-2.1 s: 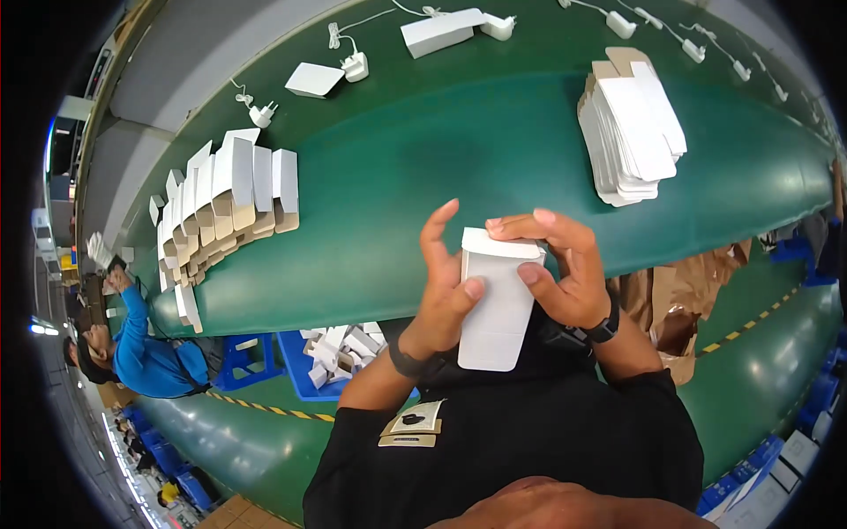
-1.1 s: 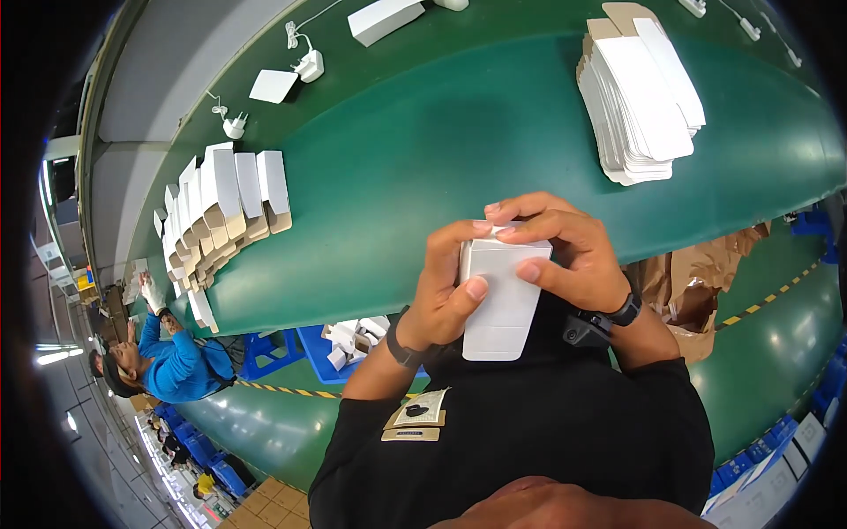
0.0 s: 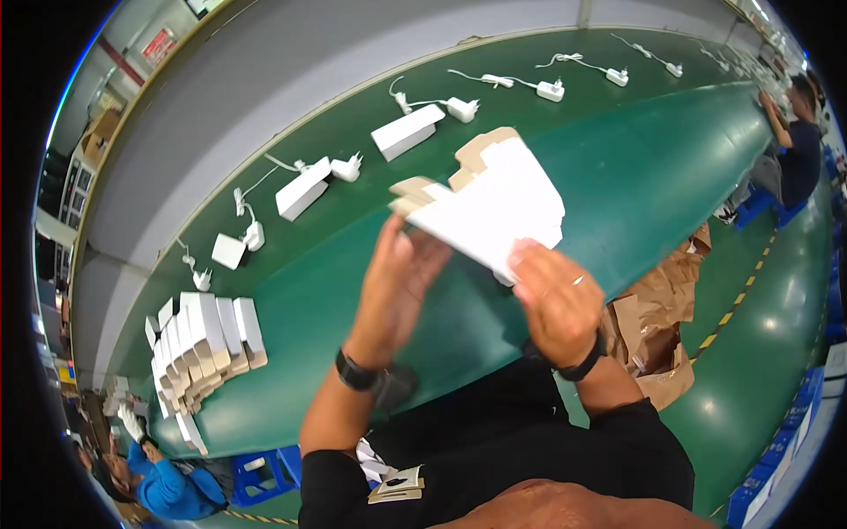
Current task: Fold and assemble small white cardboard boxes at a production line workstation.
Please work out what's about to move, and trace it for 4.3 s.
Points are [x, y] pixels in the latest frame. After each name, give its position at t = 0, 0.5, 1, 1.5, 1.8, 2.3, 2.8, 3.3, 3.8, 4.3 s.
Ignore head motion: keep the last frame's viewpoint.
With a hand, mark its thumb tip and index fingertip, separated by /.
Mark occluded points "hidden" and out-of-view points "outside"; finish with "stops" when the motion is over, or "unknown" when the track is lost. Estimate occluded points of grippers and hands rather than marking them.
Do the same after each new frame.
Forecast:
white cardboard box: [463, 225] [433, 374] [452, 389] [458, 405] [459, 408] [421, 436] [327, 466] hidden hidden hidden
white cardboard box: hidden hidden hidden hidden hidden hidden hidden [564, 170] [566, 173] [427, 337]
left hand: [412, 238]/[415, 208] [449, 430]/[430, 329] [447, 399]/[408, 329] [471, 406]/[423, 340] [467, 408]/[428, 352] [417, 418]/[400, 388] [316, 478]/[316, 479] [258, 458]/[252, 452] [438, 368]/[447, 352] [430, 382]/[417, 277]
right hand: [521, 283]/[517, 259] [465, 344]/[445, 325] [473, 367]/[458, 336] [474, 373]/[464, 361] [472, 369]/[462, 363] [424, 403]/[403, 393] [562, 209]/[553, 172] [588, 217]/[582, 189] [594, 224]/[587, 207] [495, 392]/[490, 381]

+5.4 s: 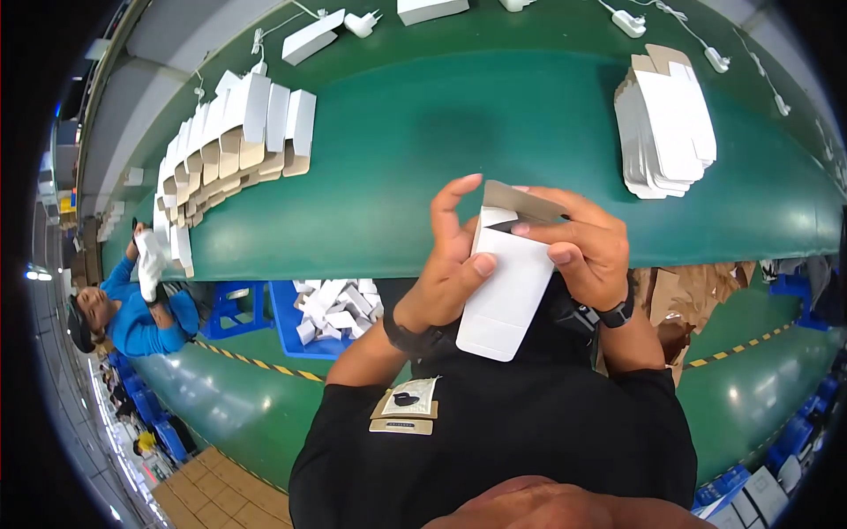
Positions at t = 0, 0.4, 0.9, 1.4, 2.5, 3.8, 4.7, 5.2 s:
white cardboard box: [507, 280] [507, 284] [507, 291] [502, 295] [276, 304] hidden hidden hidden
white cardboard box: hidden hidden hidden hidden hidden [485, 250] [505, 285] [498, 292]
left hand: [488, 258]/[464, 175] [503, 281]/[473, 181] [501, 297]/[498, 226] [497, 277]/[498, 221] [241, 305]/[234, 292] [467, 323]/[502, 201] [497, 273]/[471, 182] [492, 296]/[488, 219]
right hand: [553, 265]/[526, 227] [534, 256]/[522, 241] [534, 263]/[519, 241] [536, 242]/[518, 234] [673, 142]/[693, 104] [527, 269]/[529, 198] [542, 248]/[531, 233] [532, 246]/[523, 232]

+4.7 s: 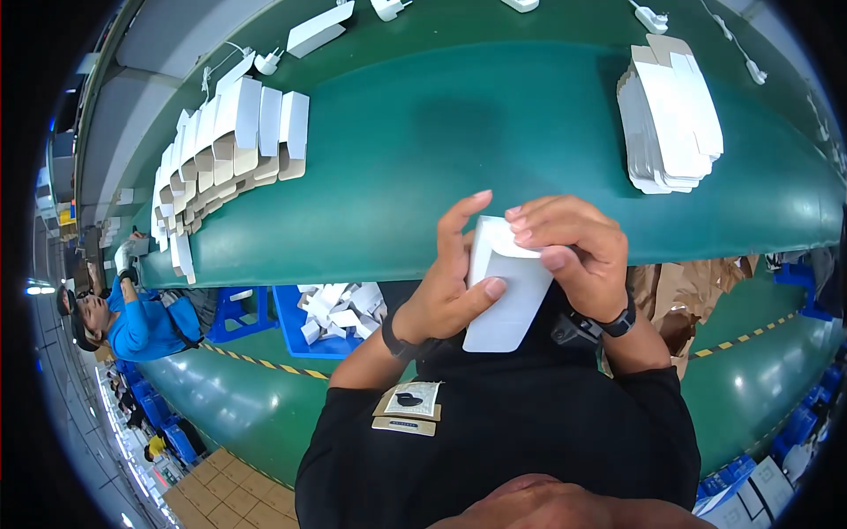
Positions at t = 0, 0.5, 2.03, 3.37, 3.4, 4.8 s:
white cardboard box: [507, 284] [500, 291] [292, 304] hidden hidden hidden
white cardboard box: hidden hidden [700, 78] [508, 260] [511, 261] [342, 287]
left hand: [499, 279]/[470, 187] [494, 300]/[489, 223] [281, 328]/[286, 322] [493, 258]/[466, 176] [497, 260]/[465, 177] [305, 285]/[292, 259]
right hand: [543, 254]/[532, 239] [533, 251]/[524, 238] [733, 145]/[736, 117] [534, 232]/[525, 189] [535, 234]/[523, 194] [654, 146]/[671, 104]

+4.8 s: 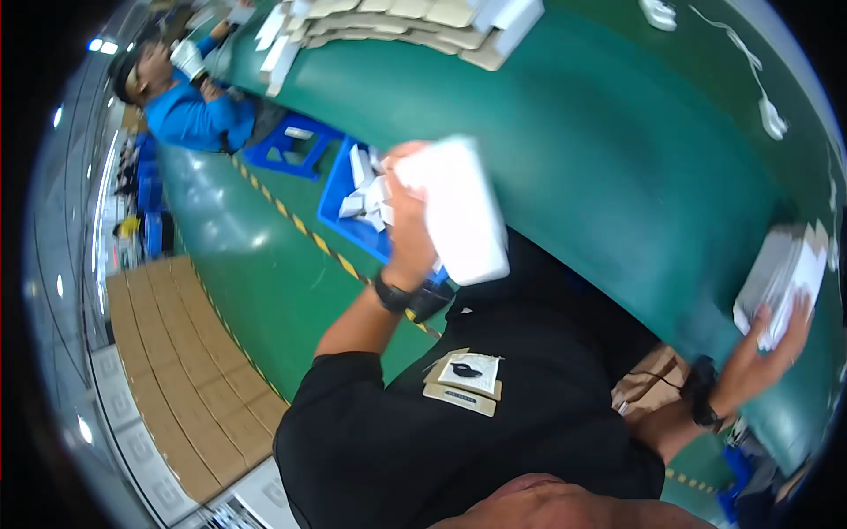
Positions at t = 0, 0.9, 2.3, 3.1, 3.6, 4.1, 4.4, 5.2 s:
white cardboard box: hidden [782, 201] [698, 316] [673, 311] [715, 323] [655, 93] outside outside
left hand: [419, 182]/[418, 146] [414, 166]/[406, 133] [638, 282]/[649, 194] [615, 287]/[647, 231] [654, 283]/[683, 235] [619, 49]/[604, 31] outside [680, 328]/[709, 243]
right hand: [768, 304]/[796, 288] [768, 302]/[782, 275] [695, 301]/[689, 274] [666, 295]/[674, 271] [684, 287]/[697, 266] [771, 301]/[804, 293] [768, 304]/[784, 290] [751, 311]/[769, 281]

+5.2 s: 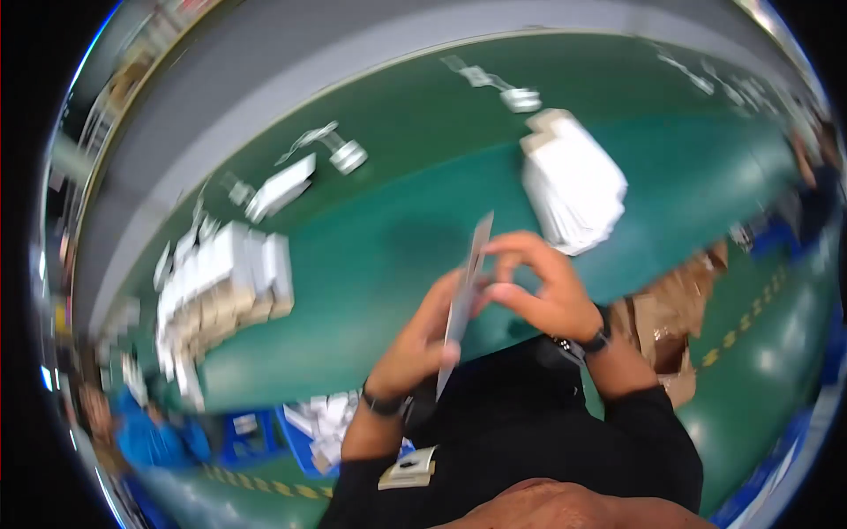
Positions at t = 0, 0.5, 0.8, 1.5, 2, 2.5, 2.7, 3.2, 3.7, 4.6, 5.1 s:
white cardboard box: [463, 302] [437, 316] [443, 341] [483, 353] [465, 316] [365, 138] stops
white cardboard box: hidden hidden hidden hidden hidden [579, 163] [591, 162] [581, 157] [550, 203] [512, 346] [504, 376]
left hand: [464, 353]/[465, 270] [446, 338]/[390, 265] [435, 327]/[399, 276] [475, 341]/[462, 287] [457, 283]/[448, 247] [350, 140]/[341, 139] [357, 157]/[346, 152] [489, 276]/[494, 260] [513, 272]/[512, 234] [498, 340]/[474, 266] [504, 348]/[470, 278]
right hand: [505, 275]/[499, 239] [482, 301]/[472, 256] [469, 312]/[463, 280] [507, 312]/[496, 301] [511, 288]/[499, 265] [592, 222]/[592, 194] [612, 216]/[607, 200] [615, 203]/[609, 190] [615, 252]/[615, 249] [545, 330]/[535, 290] [530, 323]/[517, 312]

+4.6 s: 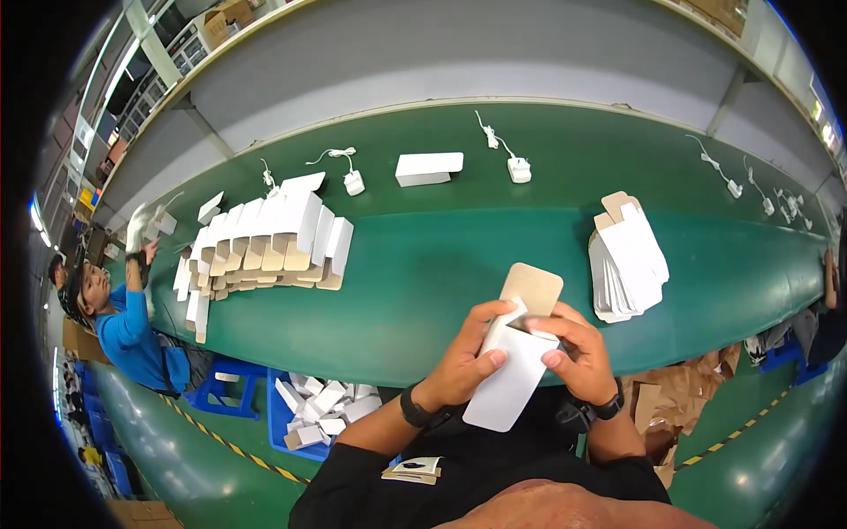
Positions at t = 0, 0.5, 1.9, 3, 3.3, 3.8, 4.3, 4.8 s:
white cardboard box: [512, 357] [501, 377] [525, 189] [520, 166] stops
white cardboard box: hidden hidden [648, 243] [494, 304] [528, 357] [534, 382] [525, 394] [526, 400]
left hand: [502, 353]/[499, 293] [505, 362]/[493, 302] [512, 173]/[500, 161] [512, 353]/[483, 271] [537, 402]/[539, 325] [527, 367]/[528, 321] [535, 376]/[532, 322] [533, 384]/[535, 333]
right hand: [540, 355]/[541, 323] [530, 345]/[523, 333] [644, 290]/[658, 264] [522, 374]/[520, 351] [563, 366]/[563, 337] [570, 377]/[561, 345] [562, 357]/[554, 342] [563, 354]/[561, 343]

